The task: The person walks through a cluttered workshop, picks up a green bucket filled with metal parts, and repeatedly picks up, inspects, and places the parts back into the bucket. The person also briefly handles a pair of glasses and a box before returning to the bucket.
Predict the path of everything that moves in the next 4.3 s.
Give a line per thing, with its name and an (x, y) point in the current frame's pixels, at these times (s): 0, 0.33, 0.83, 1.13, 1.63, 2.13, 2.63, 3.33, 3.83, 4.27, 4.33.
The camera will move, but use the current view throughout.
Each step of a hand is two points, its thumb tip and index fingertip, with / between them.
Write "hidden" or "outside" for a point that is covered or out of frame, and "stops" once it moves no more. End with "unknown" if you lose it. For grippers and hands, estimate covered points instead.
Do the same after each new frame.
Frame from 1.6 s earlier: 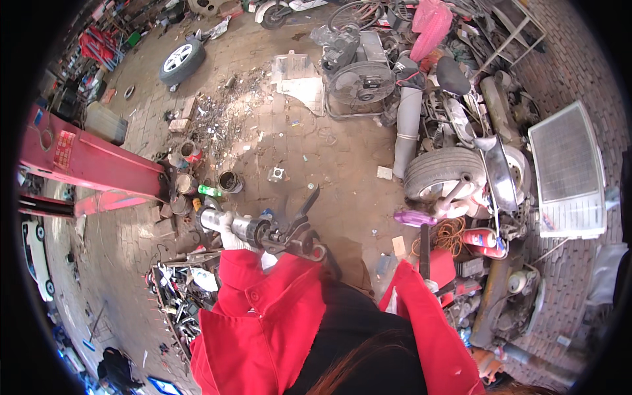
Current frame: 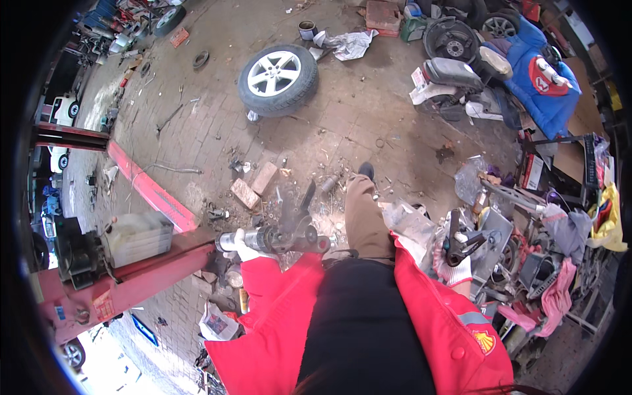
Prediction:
silver grease gun: (257, 240) (249, 133) (255, 18) outside outside outside outside outside outside outside outside
long rusty metal pipe: (453, 237) (439, 100) outside outside outside outside outside outside outside outside outside
teal-handled pliers: (470, 243) (456, 107) outside outside outside outside outside hidden hidden hidden hidden
large steel wrench: (301, 243) (295, 141) (284, 16) outside outside outside outside outside outside outside outside
left hand: (237, 237)/(247, 235) (222, 124)/(240, 123) (240, 12)/(251, 16) outside outside outside outside outside outside outside outside
right hand: (457, 238)/(450, 241) (441, 96)/(432, 100) outside outside outside outside outside outside outside outside outside

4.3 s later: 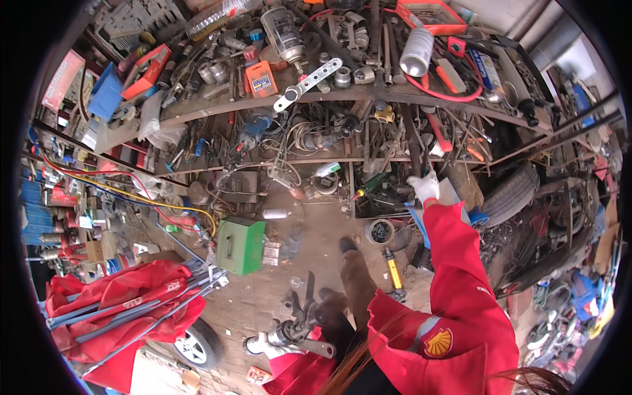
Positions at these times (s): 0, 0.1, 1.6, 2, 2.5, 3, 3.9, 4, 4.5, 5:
silver grease gun: (280, 337) (285, 334) (239, 300) (215, 272) (221, 261) (365, 175) hidden hidden hidden hidden
large steel wrench: (308, 346) (312, 347) (271, 309) (239, 289) (245, 291) (258, 300) (273, 266) (266, 262) (285, 234) (321, 132)
left hand: (256, 330)/(276, 321) (261, 329)/(280, 319) (233, 295)/(238, 291) (217, 270)/(224, 264) (228, 259)/(237, 260) (248, 263)/(254, 264) (265, 243)/(271, 246) (270, 250)/(275, 252) (247, 269)/(253, 266) (250, 276)/(256, 274)
right hand: (411, 179)/(426, 175) (411, 161)/(430, 158) (228, 153)/(228, 158) (214, 144)/(227, 143) (240, 278)/(244, 263) (348, 202)/(371, 195) (268, 271)/(271, 276) (260, 270)/(264, 274) (291, 257)/(299, 258) (320, 151)/(324, 155)

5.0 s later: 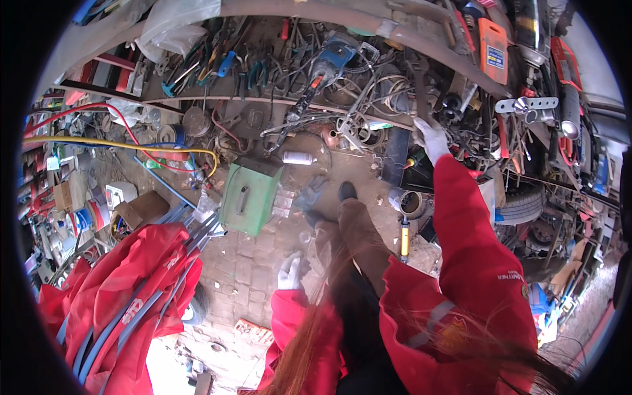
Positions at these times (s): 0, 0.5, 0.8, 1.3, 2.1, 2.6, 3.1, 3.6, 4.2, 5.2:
left hand: (296, 258)/(299, 253) (294, 250)/(298, 245) (300, 243)/(305, 236) (407, 285)/(405, 275) (505, 313)/(503, 309) (509, 335)/(507, 333) (521, 335)/(519, 334) (514, 347)/(513, 346) (490, 370)/(489, 369) (473, 387)/(473, 386)
right hand: (415, 121)/(416, 126) (404, 216)/(408, 211) (401, 296)/(399, 296) (377, 345)/(373, 344) (440, 365)/(438, 362) (449, 369)/(445, 368) (481, 362)/(477, 360) (473, 372)/(470, 372) (457, 383)/(453, 383) outside

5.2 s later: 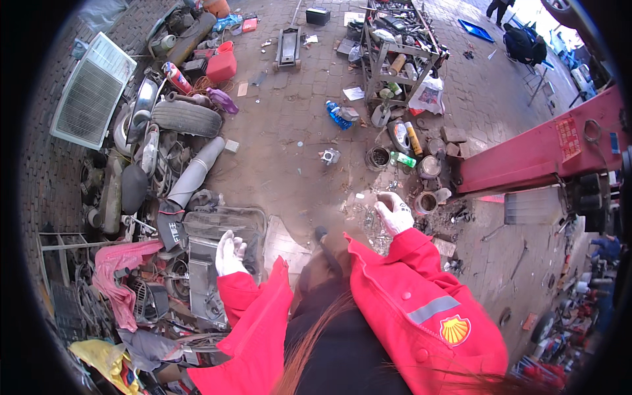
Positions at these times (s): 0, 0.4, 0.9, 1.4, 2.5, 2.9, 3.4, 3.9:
black battery tester with cables: (395, 25) (395, 25) (395, 25) (395, 25) (405, 5) outside outside (331, 2)
left hand: (227, 242)/(227, 234) (214, 125)/(216, 122) (221, 43)/(223, 45) outside outside outside outside/(365, 2) (338, 7)/(343, 12)
right hand: (377, 205)/(379, 198) (347, 122)/(352, 121) (316, 39)/(321, 43) (362, 25)/(369, 31) (404, 5)/(408, 12) outside outside outside

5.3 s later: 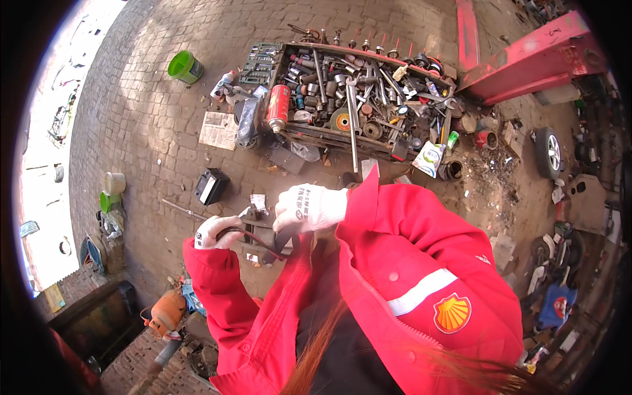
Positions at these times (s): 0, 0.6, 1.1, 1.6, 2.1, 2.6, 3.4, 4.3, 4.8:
black battery tester with cables: (286, 232) (263, 199) (232, 230) (235, 234) (238, 235) (236, 243) (232, 230) (243, 238) (242, 246)
L-shaped chrome socket wrench: (353, 123) (353, 123) (349, 119) (344, 109) (338, 93) (332, 97) stops
left hand: (239, 234)/(237, 224) (244, 194)/(274, 189) (205, 233)/(228, 216) (212, 234)/(239, 216) (214, 238)/(228, 218) (210, 247)/(226, 224) (213, 235)/(232, 212) (218, 241)/(239, 220) (218, 245)/(238, 231)
right hand: (297, 231)/(280, 226) (283, 211)/(273, 183) (337, 157)/(344, 165) (332, 143)/(336, 157) (330, 129)/(332, 139) (389, 71)/(402, 76) (415, 75)/(409, 68) (419, 62)/(384, 62) (413, 61)/(377, 64)

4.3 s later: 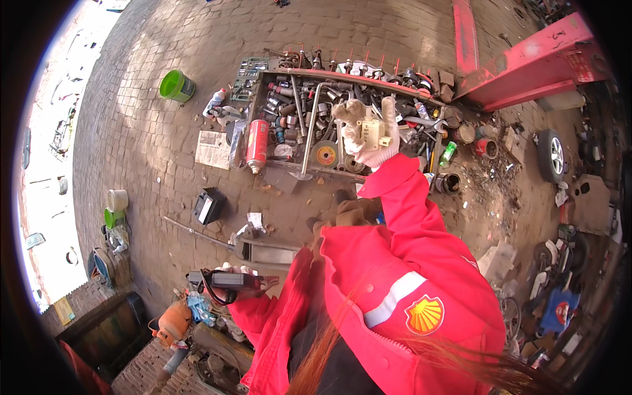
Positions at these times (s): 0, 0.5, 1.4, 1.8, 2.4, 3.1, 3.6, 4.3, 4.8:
black battery tester with cables: (229, 280) (229, 285) (230, 283) (231, 292) (189, 287) (178, 279) (184, 287) (173, 283) (140, 217)
beige plastic part: (372, 133) (363, 144) (337, 163) (310, 146) (248, 157) (373, 145) (371, 133) hidden hidden
left hand: (206, 288)/(221, 272) (207, 288)/(222, 277) (212, 287)/(220, 278) (212, 303)/(218, 288) (178, 293)/(178, 285) (167, 289)/(167, 274) (170, 296)/(170, 282) (163, 299)/(166, 284) (131, 223)/(140, 217)
right hand: (395, 98)/(352, 105) (385, 102)/(339, 116) (354, 113)/(314, 133) (329, 119)/(313, 123) (262, 142)/(255, 142) (373, 137)/(378, 139) (371, 140)/(386, 139) (221, 124)/(228, 106) (152, 178)/(159, 163)

